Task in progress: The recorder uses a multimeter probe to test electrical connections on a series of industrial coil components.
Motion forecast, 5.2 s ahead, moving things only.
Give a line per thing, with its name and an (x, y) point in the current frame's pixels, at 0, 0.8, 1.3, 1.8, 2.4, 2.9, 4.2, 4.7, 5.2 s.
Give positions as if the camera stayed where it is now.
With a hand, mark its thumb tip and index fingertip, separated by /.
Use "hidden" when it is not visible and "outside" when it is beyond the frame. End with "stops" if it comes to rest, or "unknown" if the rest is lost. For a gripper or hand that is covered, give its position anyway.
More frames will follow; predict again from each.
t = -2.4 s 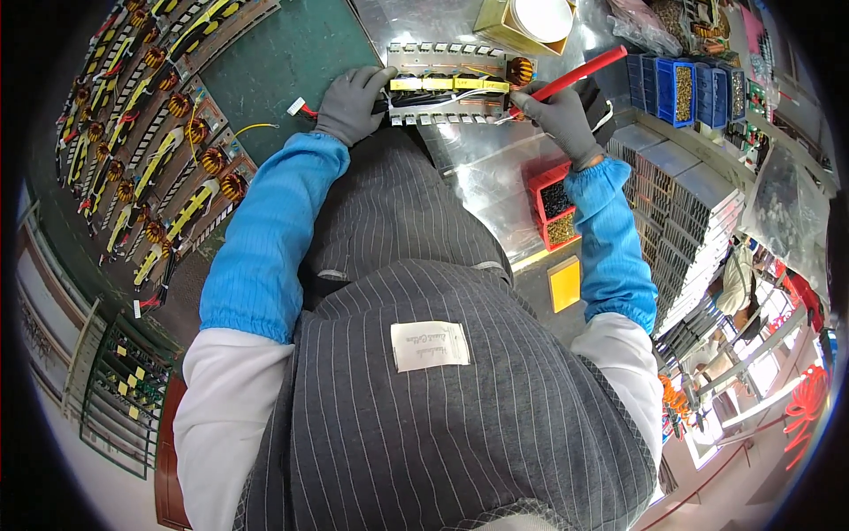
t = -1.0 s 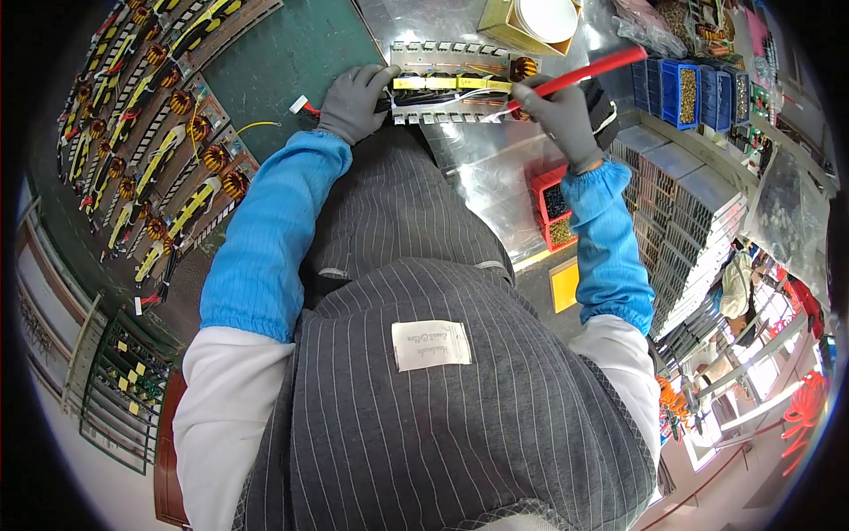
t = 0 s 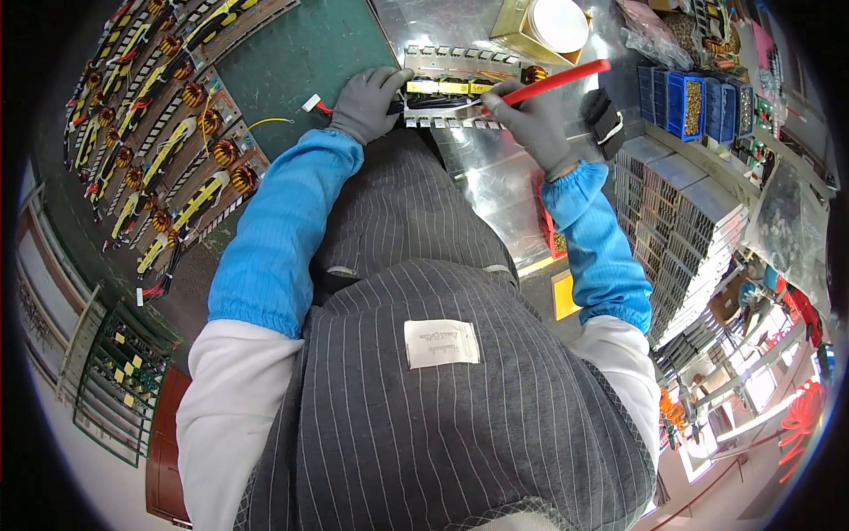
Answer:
red-handled brush: (544, 85) (509, 101) (611, 157) (639, 197) (632, 186) (636, 183) (616, 181) (617, 194) (630, 215)
circuit board with coils and yellow transformers: (464, 89) (463, 86) (469, 89) (480, 87) (321, 59) (282, 49) hidden (275, 58) (275, 58)
circuit board with coils and yellow transformers: hidden hidden hidden hidden hidden hidden hidden outside (728, 148)
left hand: (395, 109)/(410, 70) (391, 110)/(406, 69) (406, 99)/(407, 81) (445, 87)/(445, 75) (304, 68)/(303, 48) (277, 66)/(265, 48) outside outside (476, 74)/(477, 62)
right hand: (488, 98)/(489, 102) (447, 105)/(450, 106) (552, 128)/(543, 124) (616, 162)/(607, 154) (605, 153)/(597, 147) (606, 149)/(599, 141) (615, 154)/(633, 152) (620, 165)/(629, 159) (638, 185)/(642, 169)

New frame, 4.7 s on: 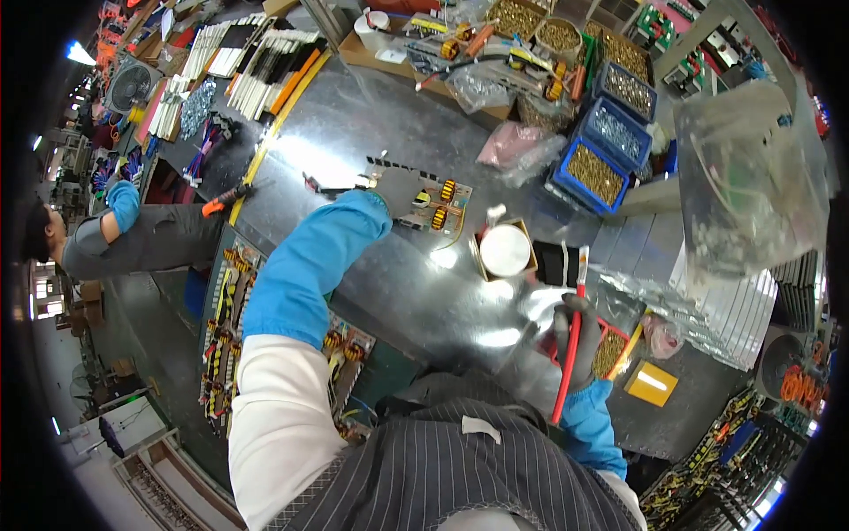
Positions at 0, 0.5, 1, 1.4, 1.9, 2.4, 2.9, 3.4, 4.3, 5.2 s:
red-handled brush: (573, 339) (585, 353) (598, 316) (572, 259) (558, 273) (543, 290) (550, 320) (527, 356) (507, 357) (518, 352)
circuit board with coils and yellow transformers: (411, 199) (445, 403) (477, 455) (450, 442) (434, 438) (441, 450) (422, 490) (424, 473) stops
left hand: (413, 202)/(416, 188) (444, 320)/(442, 307) (480, 345)/(473, 323) (447, 362)/(437, 336) (452, 353)/(451, 332) (439, 360)/(442, 346) (440, 366)/(443, 353) (447, 372)/(432, 360) stops
right hand: (562, 315)/(567, 301) (572, 331)/(572, 310) (579, 304)/(577, 283) (545, 251)/(538, 242) (533, 264)/(531, 251) (529, 275)/(521, 260) (530, 307)/(534, 292) (503, 346)/(497, 331) (482, 348)/(476, 335) (493, 340)/(484, 330)

